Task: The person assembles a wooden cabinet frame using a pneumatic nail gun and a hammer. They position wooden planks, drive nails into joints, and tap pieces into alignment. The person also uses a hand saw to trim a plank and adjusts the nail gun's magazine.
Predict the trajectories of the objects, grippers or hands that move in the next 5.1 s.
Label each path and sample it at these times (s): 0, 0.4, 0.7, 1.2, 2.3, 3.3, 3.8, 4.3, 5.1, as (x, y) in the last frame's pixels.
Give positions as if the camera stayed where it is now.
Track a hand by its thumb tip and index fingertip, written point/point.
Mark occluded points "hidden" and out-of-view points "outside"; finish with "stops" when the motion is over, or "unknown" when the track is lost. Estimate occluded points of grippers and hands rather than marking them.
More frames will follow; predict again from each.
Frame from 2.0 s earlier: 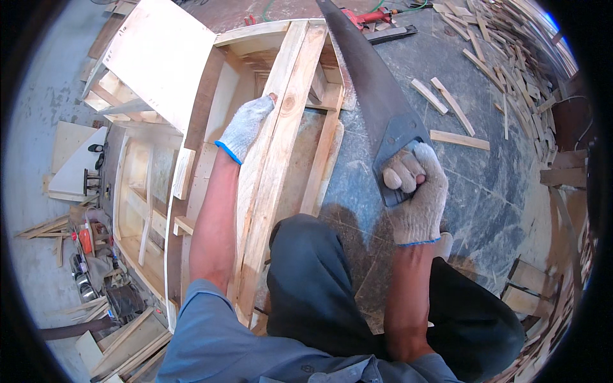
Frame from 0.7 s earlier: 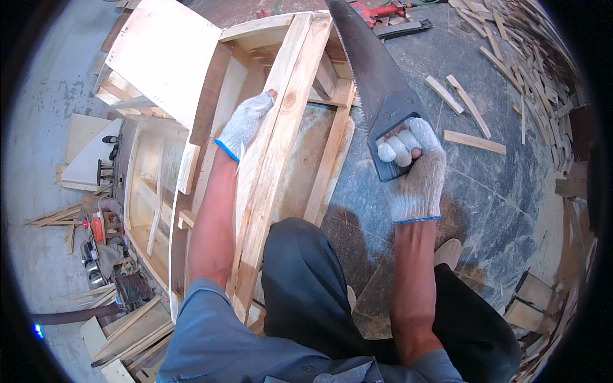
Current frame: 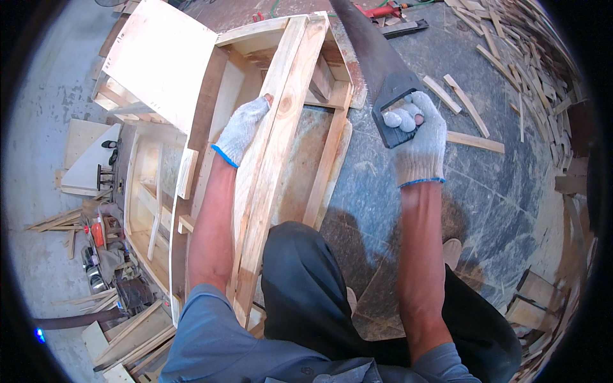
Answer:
hand saw with dark blue handle: (380, 65) (398, 98) (376, 95) (353, 77) (385, 81) (409, 95) (437, 117) (430, 118) (415, 130)
left hand: (267, 95)/(282, 104) (262, 98)/(278, 106) (261, 95)/(277, 105) (261, 99)/(276, 108) (264, 102)/(278, 109) (259, 85)/(255, 82) (322, 34)/(314, 25) (291, 8)/(290, 11) (307, 25)/(306, 18)
right hand: (416, 95)/(423, 106) (441, 147)/(447, 172) (423, 138)/(429, 153) (386, 100)/(391, 115) (422, 115)/(429, 141) (439, 136)/(435, 147) (455, 145)/(454, 157) (446, 144)/(446, 155) (432, 151)/(434, 169)

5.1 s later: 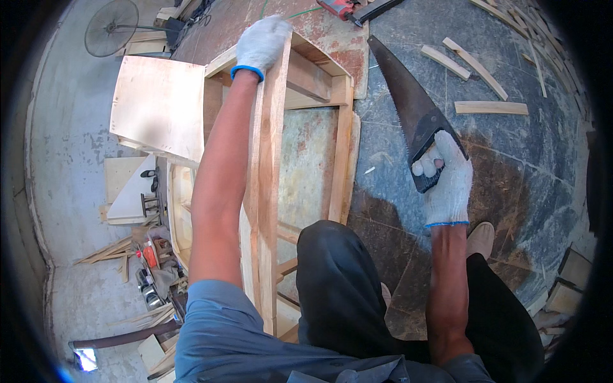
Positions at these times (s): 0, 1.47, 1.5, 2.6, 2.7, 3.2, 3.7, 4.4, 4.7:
hand saw with dark blue handle: (417, 113) (336, 124) (340, 125) outside outside outside outside outside outside
left hand: (285, 31)/(283, 23) (243, 84)/(249, 75) (244, 85)/(249, 76) (268, 81)/(271, 95) (272, 82)/(274, 96) (265, 76)/(261, 66) (292, 59)/(297, 51) stops
right hand: (441, 133)/(445, 155) (378, 165)/(373, 162) (383, 174)/(377, 168) outside/(434, 2) outside/(442, 1) outside outside outside outside

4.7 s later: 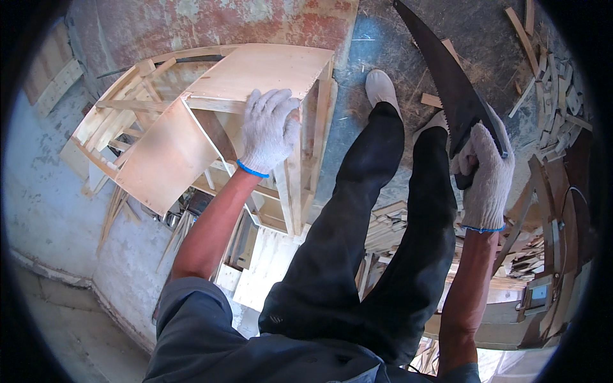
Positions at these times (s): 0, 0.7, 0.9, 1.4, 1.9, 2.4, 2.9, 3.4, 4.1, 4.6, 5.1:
hand saw with dark blue handle: (458, 92) (456, 95) (445, 82) (446, 85) (447, 86) (444, 86) (441, 80) (441, 73) (486, 92) hidden hidden
left hand: (294, 120)/(295, 102) (290, 111)/(288, 90) (290, 111)/(288, 90) (288, 110)/(291, 91) (293, 133)/(300, 118) (301, 132)/(302, 114) (305, 153)/(305, 134) (309, 136)/(297, 132) (350, 160)/(354, 157) (391, 170)/(390, 170) (455, 143)/(463, 151)
right hand: (476, 126)/(477, 107) (475, 127)/(476, 107) (465, 109)/(462, 92) (464, 111)/(461, 107) (465, 111)/(463, 112) (465, 110)/(465, 128) (464, 110)/(462, 117) (467, 113)/(465, 116) (475, 80)/(474, 91) unknown

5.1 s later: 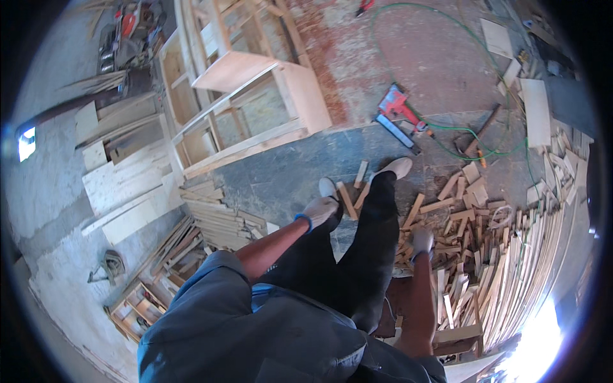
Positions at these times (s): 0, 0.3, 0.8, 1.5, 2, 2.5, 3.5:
wooden cabinet frame: (241, 86) (241, 86) (241, 86) (241, 86) (241, 86) (241, 86) (235, 125)
left hand: (336, 205)/(335, 211) (316, 216)/(319, 218) (292, 220)/(297, 220) (303, 211)/(307, 209) (283, 191)/(287, 189) (227, 181)/(232, 182) (221, 167)/(226, 167)
right hand: (416, 231)/(416, 232) (387, 250)/(388, 252) (380, 236)/(378, 237) (384, 221)/(387, 222) (350, 179)/(352, 183) (252, 186)/(255, 190) (284, 153)/(287, 158)

